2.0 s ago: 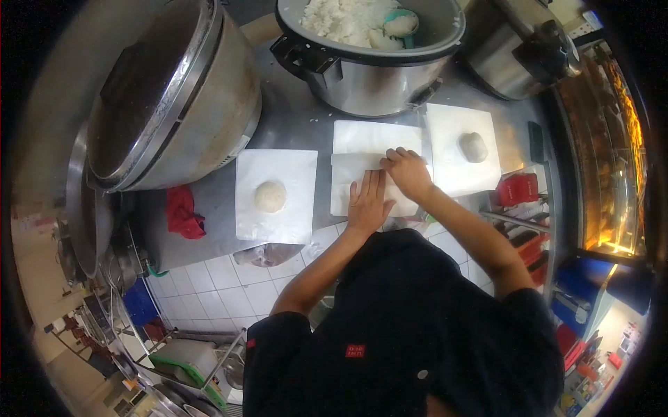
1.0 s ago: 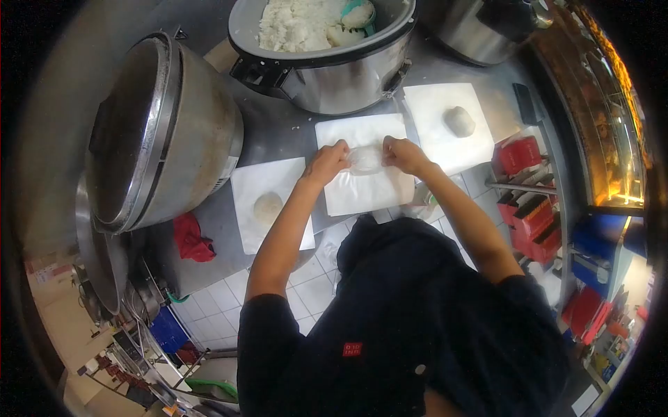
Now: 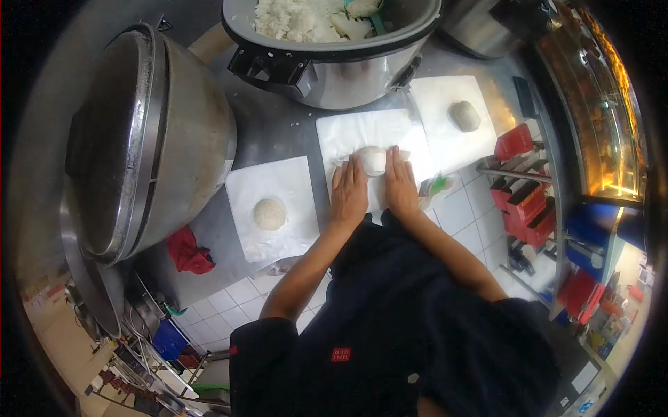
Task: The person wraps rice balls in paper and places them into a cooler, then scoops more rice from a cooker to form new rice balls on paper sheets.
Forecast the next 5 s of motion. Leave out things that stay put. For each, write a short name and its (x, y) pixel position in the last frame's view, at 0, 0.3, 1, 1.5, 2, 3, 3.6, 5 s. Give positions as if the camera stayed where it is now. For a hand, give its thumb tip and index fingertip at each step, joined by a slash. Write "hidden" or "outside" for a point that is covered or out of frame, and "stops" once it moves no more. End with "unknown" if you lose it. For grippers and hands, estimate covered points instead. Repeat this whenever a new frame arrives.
paper-wrapped rice ball: (373, 161) (372, 159) (385, 192) (372, 222) (378, 148) (361, 165) stops
left hand: (364, 179)/(357, 157) (367, 163)/(349, 146) (383, 172)/(372, 169) (354, 238)/(347, 211) (279, 254)/(247, 250) (249, 256)/(245, 244) (245, 241)/(246, 238) (242, 220)/(225, 211)
right hand: (391, 177)/(393, 151) (386, 176)/(389, 150) (397, 220)/(395, 178) (367, 233)/(357, 217) (369, 151)/(389, 129) (305, 244)/(297, 238) (312, 223)/(314, 222) (274, 199)/(268, 186)

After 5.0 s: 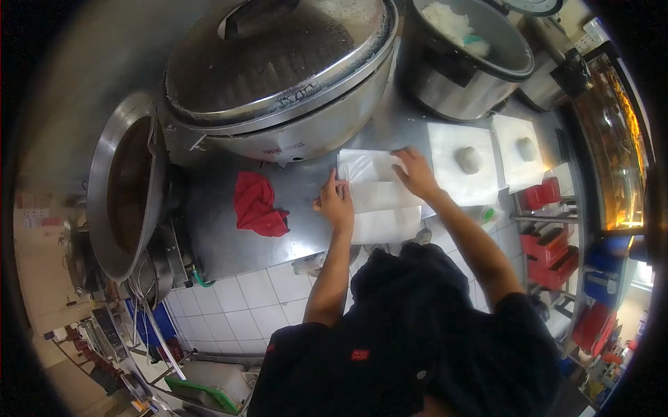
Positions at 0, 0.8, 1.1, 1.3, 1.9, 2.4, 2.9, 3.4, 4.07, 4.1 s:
left hand: (347, 186)/(334, 171) (402, 224)/(387, 196) (399, 216)/(383, 192) (389, 221)/(380, 205) (334, 200)/(337, 188) (371, 214)/(374, 197) (360, 197)/(362, 193) (363, 183)/(366, 178) (361, 200)/(361, 190) (362, 200)/(361, 188)
right hand: (396, 168)/(394, 155) (380, 178)/(375, 169) (385, 194)/(383, 191) (387, 200)/(382, 194) (389, 204)/(385, 197) (394, 208)/(392, 198) (398, 195)/(398, 191) (390, 190)/(382, 174) (397, 208)/(395, 187) (396, 209)/(395, 187)

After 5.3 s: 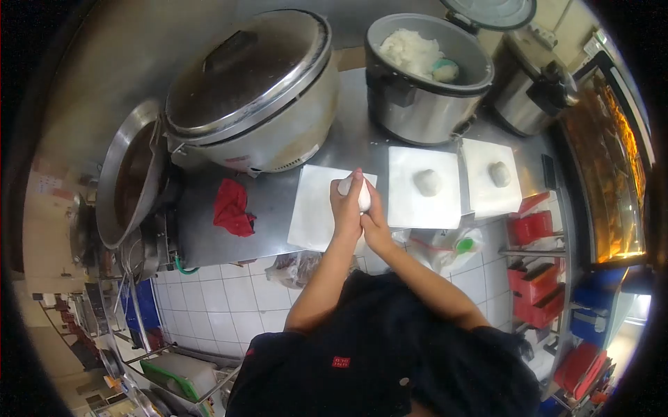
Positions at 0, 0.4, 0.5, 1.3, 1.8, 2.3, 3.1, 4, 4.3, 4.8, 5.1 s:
paper-wrapped rice ball: (427, 182) (427, 182) (427, 182) (436, 179) (532, 283) (559, 334) (621, 290) (600, 277) (617, 291) stops
paper-wrapped rice ball: (357, 193) (387, 190) (388, 195) (399, 198) (504, 283) (551, 330) (577, 268) (579, 302) (618, 321) (625, 320) (623, 316)
left hand: (356, 173)/(353, 178) (385, 174)/(375, 173) (392, 179)/(384, 180) (385, 177)/(388, 186) (516, 259)/(511, 269) (566, 321)/(555, 329) (584, 255)/(578, 265) (586, 289)/(582, 291) (625, 309)/(619, 315) (628, 312)/(626, 312) (620, 327)/(624, 307)
right hand: (363, 218)/(364, 180) (392, 215)/(392, 183) (391, 220)/(393, 191) (432, 187)/(441, 174) (532, 284)/(533, 277) (562, 334)/(564, 328) (623, 290)/(620, 287) (604, 276)/(599, 285) (627, 278)/(620, 278) (627, 323)/(623, 319) (626, 316)/(622, 311)

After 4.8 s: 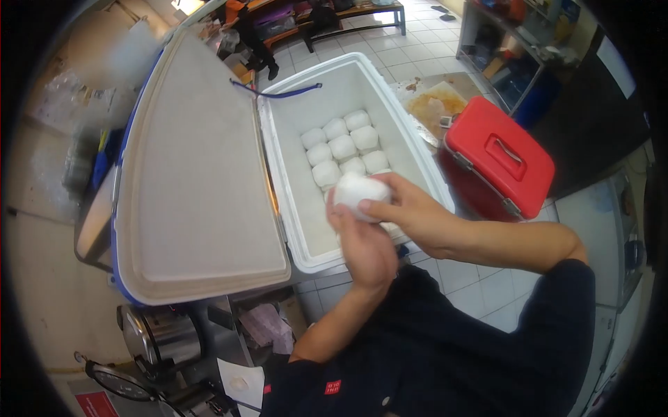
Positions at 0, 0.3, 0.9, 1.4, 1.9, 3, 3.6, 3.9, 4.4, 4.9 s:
paper-wrapped rice ball: (239, 384) (239, 384) (239, 384) (239, 384) (239, 384) (235, 340) (342, 227) (369, 137) hidden hidden
left hand: (332, 210)/(342, 182) (380, 219)/(331, 200) (303, 359)/(305, 351) (294, 339)/(299, 330) (255, 358)/(253, 361) (224, 355)/(231, 329) (301, 354)/(306, 327) (283, 338)/(282, 323) (272, 348)/(274, 340) (274, 328)/(276, 319)
right hand: (364, 201)/(364, 188) (352, 186)/(348, 184) (345, 160)/(354, 156) (352, 155)/(359, 155) (368, 114)/(365, 112) (254, 378)/(223, 347) (329, 244)/(360, 203) (353, 145)/(380, 130) (376, 151)/(391, 148) (370, 154)/(381, 157)

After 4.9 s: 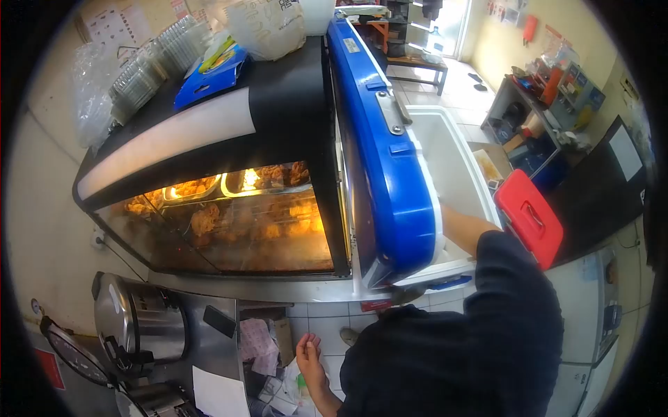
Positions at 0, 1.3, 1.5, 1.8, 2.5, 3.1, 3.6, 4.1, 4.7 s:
teal plastic scoop: hidden hidden hidden hidden hidden (147, 403) (147, 403) (151, 397) (123, 412)
left hand: (308, 343)/(307, 334) (321, 365)/(320, 358) (330, 377)/(329, 369) (329, 413)/(326, 405) outside outside outside (169, 409)/(171, 409) outside
right hand: (421, 197)/(426, 202) (379, 207)/(380, 206) (386, 199)/(385, 199) (499, 274)/(476, 283) unknown

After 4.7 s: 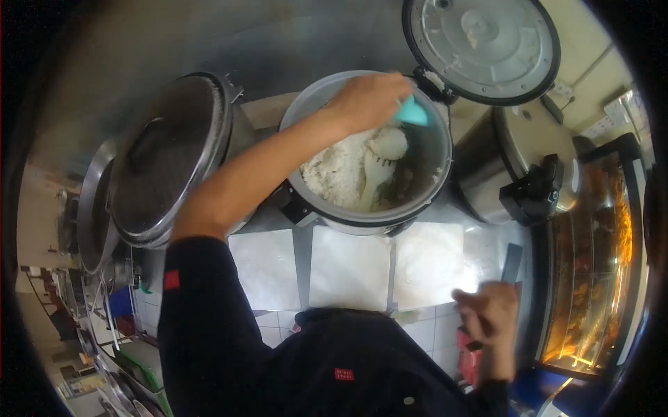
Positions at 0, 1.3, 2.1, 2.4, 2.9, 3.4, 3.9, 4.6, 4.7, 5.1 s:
teal plastic scoop: (409, 111) (201, 130) (331, 159) (340, 163) (357, 162) (405, 182) (363, 165) (347, 154) (345, 147) (338, 150)
white slotted rice paddle: (376, 174) hidden (453, 142) (471, 183) (461, 186) (464, 180) (415, 191) (362, 132) (378, 131) (334, 134)
left hand: (399, 105)/(404, 97) (200, 200)/(238, 187) (290, 161)/(290, 162) (309, 155)/(311, 157) (338, 168)/(340, 168) (372, 192)/(368, 193) (338, 185)/(339, 213) (320, 173)/(318, 197) (316, 169)/(315, 192) (315, 168)/(318, 191)
right hand: (463, 303)/(459, 297) (373, 167)/(373, 160) (467, 192)/(458, 199) (458, 218)/(440, 206) (443, 221)/(423, 215) (441, 218)/(424, 212) (457, 239)/(451, 220) (409, 166)/(399, 148) (416, 153)/(408, 142) (395, 183)/(382, 143)

